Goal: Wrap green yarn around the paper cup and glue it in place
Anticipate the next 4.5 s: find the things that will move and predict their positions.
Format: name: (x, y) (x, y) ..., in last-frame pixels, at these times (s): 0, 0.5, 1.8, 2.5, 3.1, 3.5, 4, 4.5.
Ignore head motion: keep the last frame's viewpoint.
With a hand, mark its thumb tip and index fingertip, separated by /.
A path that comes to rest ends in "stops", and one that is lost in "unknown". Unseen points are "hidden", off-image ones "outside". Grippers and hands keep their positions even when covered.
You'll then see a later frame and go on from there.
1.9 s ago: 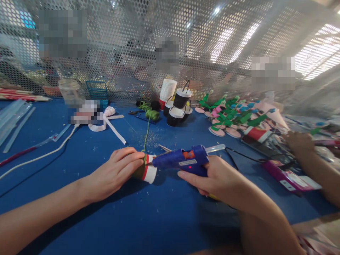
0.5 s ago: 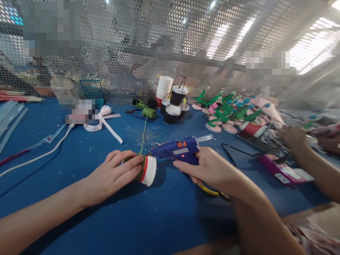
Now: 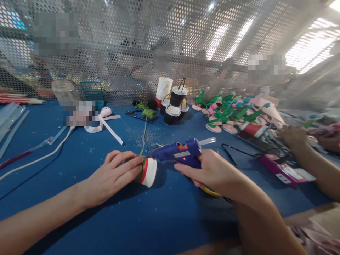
blue hot glue gun: (181, 154) (183, 159) (180, 152) (178, 135) (178, 138) stops
left hand: (129, 173)/(142, 170) (130, 170)/(142, 165) (130, 177)/(143, 174) (130, 172)/(141, 170) (132, 174)/(141, 171) (131, 176)/(142, 174) (134, 177)/(144, 171) (135, 179)/(145, 174)
right hand: (175, 165)/(195, 181) (176, 171)/(187, 176) (174, 164)/(189, 177) (174, 144)/(176, 143) (158, 134)/(161, 143) (137, 148)/(143, 151) (147, 143)/(152, 149) (144, 152)/(148, 158)

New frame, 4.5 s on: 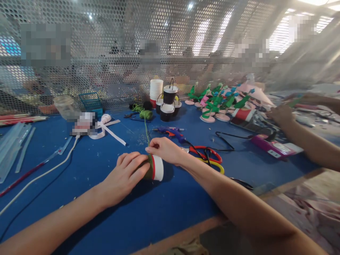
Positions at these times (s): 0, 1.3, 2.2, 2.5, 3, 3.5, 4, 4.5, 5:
yarn-wrapped paper cup: (151, 168) (151, 170) (150, 171) (150, 172) (151, 173) (148, 168) (147, 166) (146, 164) (145, 164)
blue hot glue gun: (172, 132) (172, 132) (172, 132) (172, 132) (172, 132) (171, 132) (177, 120) (178, 146) (179, 152)
left hand: (141, 173)/(150, 167) (143, 175)/(147, 163) (144, 178)/(150, 162) (139, 177)/(150, 164) (139, 177)/(152, 164) (137, 173)/(150, 161) (136, 168)/(148, 161) (136, 167)/(146, 157) (136, 168)/(145, 157)
right hand: (146, 149)/(150, 153) (146, 149)/(150, 153) (146, 151)/(150, 154) (145, 152)/(149, 154) (144, 147)/(148, 151) (170, 138)/(179, 136) (174, 135)/(173, 135) (173, 159)/(190, 166) (175, 164)/(184, 164)

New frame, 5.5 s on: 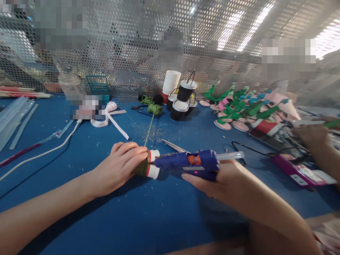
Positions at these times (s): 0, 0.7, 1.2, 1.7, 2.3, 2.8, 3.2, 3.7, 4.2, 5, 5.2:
blue hot glue gun: (192, 158) (194, 155) (187, 149) (192, 152) (190, 153) (190, 146) (189, 141) (189, 135) (172, 127) (176, 134) (176, 134)
left hand: (136, 164)/(148, 157) (138, 168)/(149, 162) (139, 169)/(149, 164) (138, 169)/(149, 166) (135, 166)/(149, 163) (135, 166)/(148, 161) (136, 164)/(148, 161) (132, 161)/(144, 156) (132, 162)/(143, 157) (134, 168)/(148, 163) (135, 169)/(147, 160)

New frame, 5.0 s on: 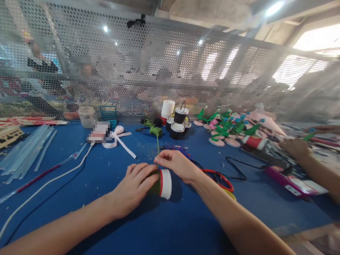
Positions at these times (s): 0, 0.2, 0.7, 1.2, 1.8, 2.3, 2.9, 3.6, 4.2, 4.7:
left hand: (146, 183)/(158, 177) (147, 185)/(157, 175) (149, 186)/(160, 178) (146, 182)/(159, 179) (153, 190)/(156, 168) (150, 193)/(155, 174) (151, 197)/(154, 177) (151, 201)/(155, 180) (152, 202)/(155, 181) (151, 199)/(154, 176)
right hand: (154, 159)/(157, 163) (159, 153)/(161, 158) (157, 157)/(161, 162) (155, 159)/(162, 165) (156, 160)/(163, 165) (155, 163)/(160, 169) (155, 166)/(159, 171) (155, 166)/(160, 174) (155, 166)/(159, 174) (155, 165)/(160, 170)

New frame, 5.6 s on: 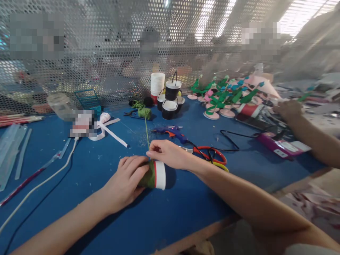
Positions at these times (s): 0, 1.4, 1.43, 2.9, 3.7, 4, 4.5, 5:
yarn-wrapped paper cup: (152, 174) (153, 177) (153, 177) (143, 160) stops
blue hot glue gun: (173, 133) (171, 128) (171, 128) (177, 152) (177, 150) (174, 146) (177, 150) (178, 153)
left hand: (142, 179)/(150, 170) (145, 181)/(152, 174) (144, 180)/(152, 174) (130, 164)/(143, 154) (132, 165)/(145, 157) (134, 166)/(146, 159) (133, 166)/(145, 159) (130, 164)/(143, 157)
right hand: (147, 153)/(152, 156) (174, 135)/(176, 135) (174, 134)/(176, 135) (175, 163)/(174, 163) (171, 161)/(178, 162) (169, 156)/(181, 161) (170, 158)/(181, 162) (175, 165)/(174, 165)

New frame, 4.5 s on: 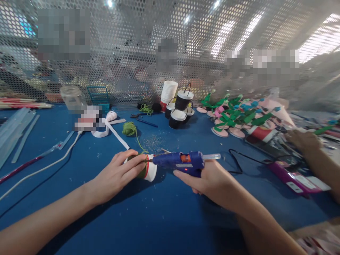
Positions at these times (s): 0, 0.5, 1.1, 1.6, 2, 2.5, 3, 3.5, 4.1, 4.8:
yarn-wrapped paper cup: (145, 168) (143, 167) (144, 167) (145, 166) (145, 167) (145, 169) (154, 180) (152, 178) (154, 181) (154, 179)
blue hot glue gun: (183, 162) (182, 166) (182, 162) (178, 153) (181, 131) (164, 139) (176, 141) stops
left hand: (133, 170)/(146, 165) (129, 168)/(144, 163) (131, 169)/(145, 164) (133, 169)/(146, 165) (132, 167)/(145, 165) (133, 170)/(145, 167) (140, 185)/(153, 180) (140, 180)/(151, 172) (142, 184)/(153, 176) (139, 183)/(152, 178)
right hand: (173, 170)/(184, 176) (177, 177)/(176, 177) (174, 171)/(181, 177) (171, 164)/(183, 172) (179, 136)/(180, 143) (169, 137)/(170, 141) (148, 151)/(144, 163) (158, 149)/(160, 153) (154, 150)/(157, 155) (151, 156)/(155, 161)

